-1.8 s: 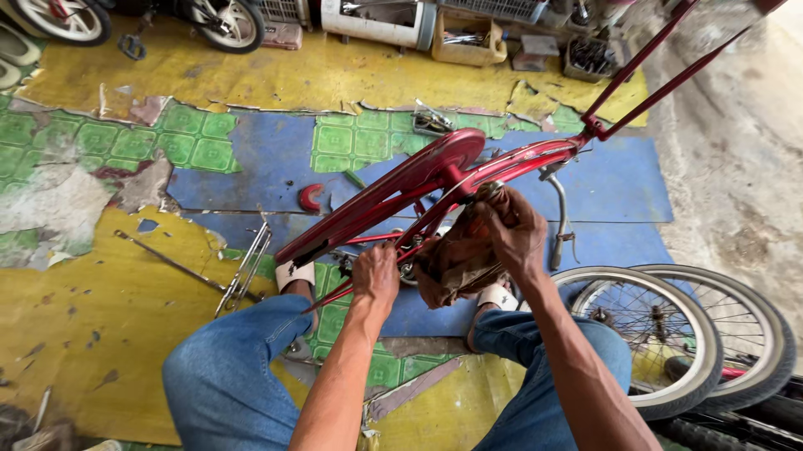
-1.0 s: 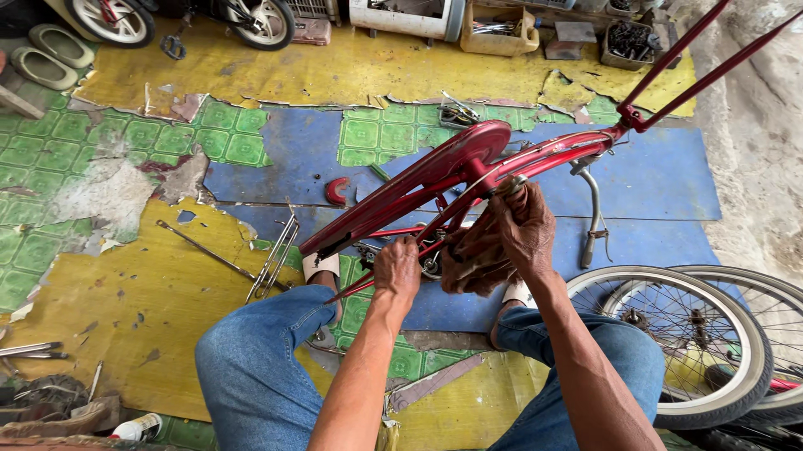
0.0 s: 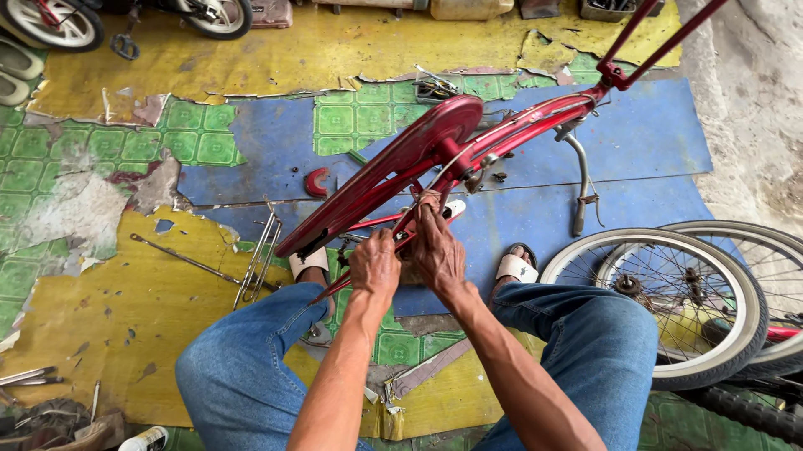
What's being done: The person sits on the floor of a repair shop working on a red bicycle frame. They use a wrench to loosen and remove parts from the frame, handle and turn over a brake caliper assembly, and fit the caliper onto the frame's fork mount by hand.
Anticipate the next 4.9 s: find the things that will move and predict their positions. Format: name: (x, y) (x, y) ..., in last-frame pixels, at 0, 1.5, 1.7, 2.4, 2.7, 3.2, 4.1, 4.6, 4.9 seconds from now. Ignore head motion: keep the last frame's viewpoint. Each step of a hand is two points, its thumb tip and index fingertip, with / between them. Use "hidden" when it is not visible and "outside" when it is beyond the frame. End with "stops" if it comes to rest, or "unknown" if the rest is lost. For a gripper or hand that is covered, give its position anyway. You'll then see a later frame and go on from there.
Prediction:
dirty reddish-brown rag: (424, 238) (381, 304) (397, 307) (406, 313) (409, 306) (405, 309) (385, 308) (376, 311) (361, 304)
left hand: (385, 245)/(386, 236) (351, 271)/(348, 259) (347, 267)/(349, 259) (340, 263)/(344, 267) (337, 262)/(343, 267) (335, 262)/(338, 268) (343, 268)/(340, 268) stops
right hand: (422, 221)/(423, 199) (384, 273)/(376, 257) (367, 279)/(360, 267) (364, 286)/(365, 262) (357, 295)/(357, 272) (349, 306)/(344, 285) (351, 280)/(346, 270) (361, 273)/(360, 257) (358, 267)/(354, 259)

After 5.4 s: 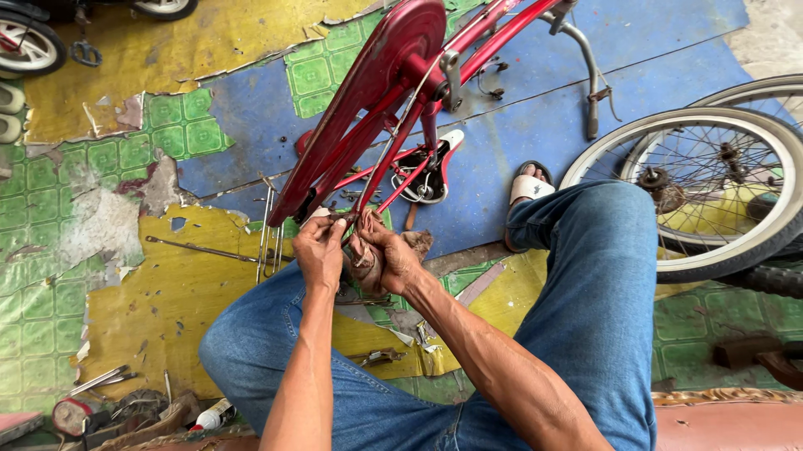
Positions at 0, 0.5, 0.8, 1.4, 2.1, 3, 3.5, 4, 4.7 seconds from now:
red bicycle frame: (424, 74) (423, 75) (426, 81) (453, 92) (450, 92) (433, 65) stops
dirty reddish-brown rag: (373, 261) (394, 264) (418, 268) (440, 272) stops
left hand: (342, 222)/(340, 222) (342, 225)/(338, 222) (358, 225)/(351, 225) (369, 230)/(368, 235) (373, 231)/(369, 242) (339, 208)/(344, 207) (336, 210)/(347, 209) (339, 205)/(350, 210) (353, 220)/(350, 209)
right hand: (364, 231)/(360, 216) (396, 247)/(386, 240) (442, 254)/(457, 263) (415, 235)/(410, 221) (419, 242)/(422, 232) (362, 216)/(359, 206) (353, 214)/(358, 210) (344, 208)/(335, 187) (340, 209)/(339, 195)

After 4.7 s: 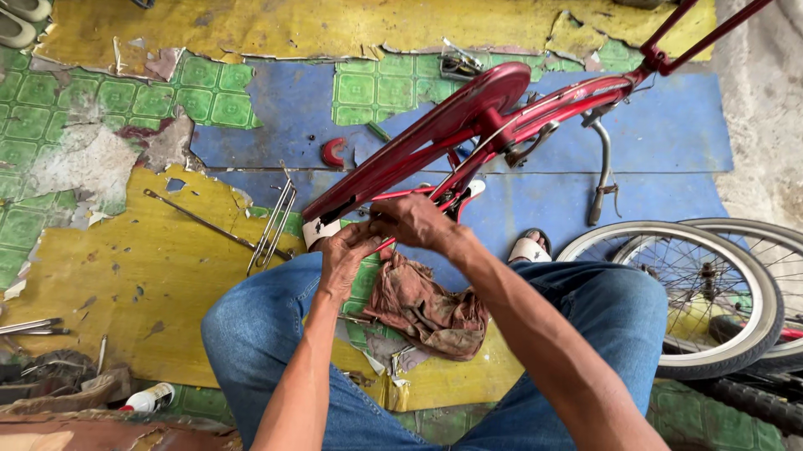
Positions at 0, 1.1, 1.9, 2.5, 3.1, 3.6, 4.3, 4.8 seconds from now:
small brown piece of sandpaper: (374, 222) (374, 235) (380, 235) hidden hidden hidden hidden (424, 197)
left hand: (377, 239)/(376, 227) (361, 224)/(372, 230) (369, 222)/(373, 231) (375, 234)/(379, 229) (396, 235)/(392, 225) stops
right hand: (374, 225)/(375, 213) (373, 237)/(374, 242) (376, 237)/(376, 235) (392, 217)/(385, 203) (383, 225)/(380, 214) (381, 228)/(378, 214) (380, 226)/(384, 215) (414, 202)/(414, 195)

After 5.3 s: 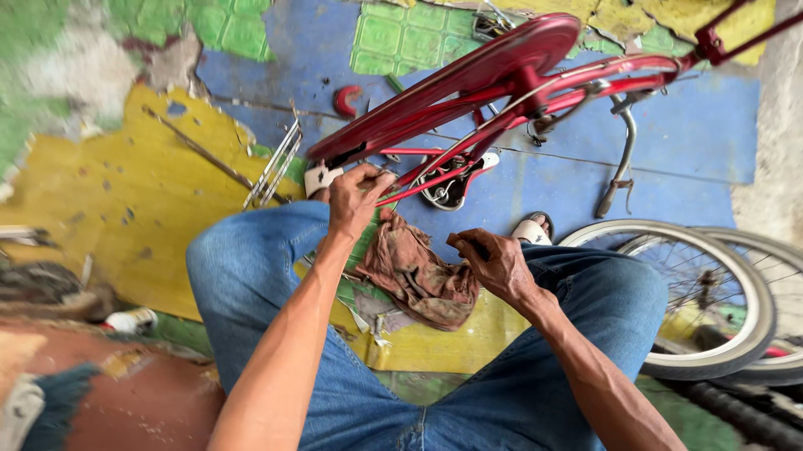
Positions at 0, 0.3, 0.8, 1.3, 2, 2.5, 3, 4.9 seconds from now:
red bicycle frame: (527, 88) (531, 86) (520, 87) (514, 86) (501, 77) (502, 76) (500, 76) (430, 150)
left hand: (390, 179)/(385, 180) (372, 167)/(372, 173) (371, 173)/(365, 179) (362, 172)/(362, 172) (365, 180)/(357, 177) (360, 168)/(348, 178) (359, 171)/(347, 184) (375, 151)/(367, 152)
right hand: (459, 243)/(454, 237) (458, 242)/(455, 235) (457, 239)/(457, 238) (458, 243)/(463, 246) (466, 247)/(470, 250) (462, 248)/(469, 252) (462, 249)/(467, 254) (515, 123)/(517, 128)

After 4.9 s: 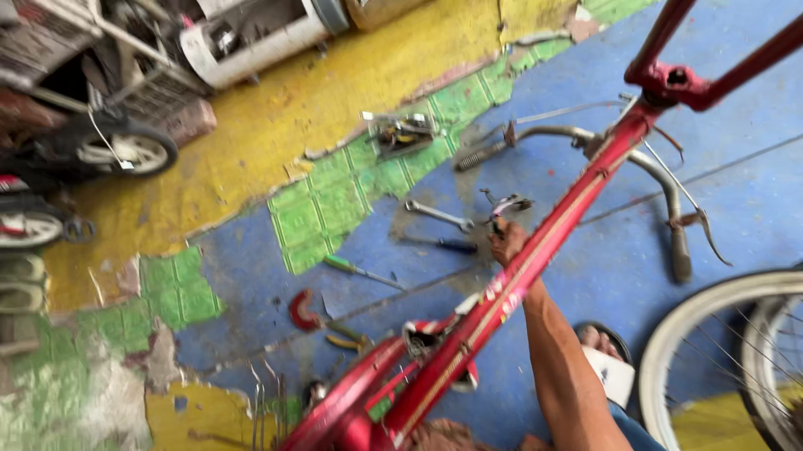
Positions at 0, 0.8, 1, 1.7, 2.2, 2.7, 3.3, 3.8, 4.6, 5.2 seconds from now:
red bicycle frame: (370, 432) outside stops
metal brake caliper: (506, 209) outside outside outside outside outside outside outside outside outside
left hand: (329, 423)/(324, 425) outside outside outside outside outside outside outside outside outside
right hand: (488, 225)/(497, 223) outside outside outside outside outside outside outside outside outside

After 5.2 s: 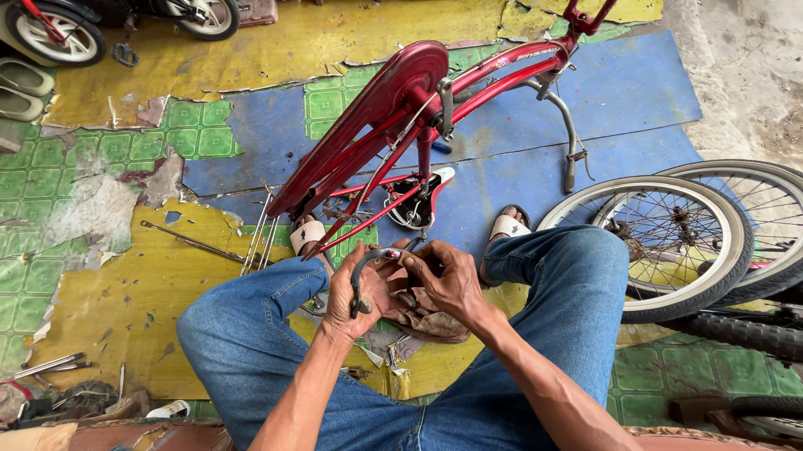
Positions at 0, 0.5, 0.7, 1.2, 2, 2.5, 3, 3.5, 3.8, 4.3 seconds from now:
metal brake caliper: (380, 261) (380, 262) (380, 261) (373, 263) (370, 270) (373, 283) (377, 294) (384, 291) (392, 282) (385, 261)
small brown piece of sandpaper: (409, 256) (412, 257) (410, 253) (409, 261) (407, 275) (401, 268) (401, 274) (405, 273) (411, 262) (427, 258)
left hand: (356, 242)/(407, 244) (365, 248)/(404, 245) (367, 243)/(407, 244) (366, 244)/(402, 256) (366, 243)/(390, 253) (372, 243)/(404, 259) (381, 250)/(417, 265) (378, 248)/(421, 266) (370, 241)/(420, 266) (352, 242)/(410, 249)
right hand: (406, 258)/(414, 258) (409, 261)/(424, 263) (406, 259)/(421, 264) (405, 271)/(425, 267) (408, 287)/(404, 274) (389, 278)/(395, 266) (384, 287)/(407, 278) (389, 286)/(407, 286) (392, 268)/(405, 271) (422, 257)/(421, 255)

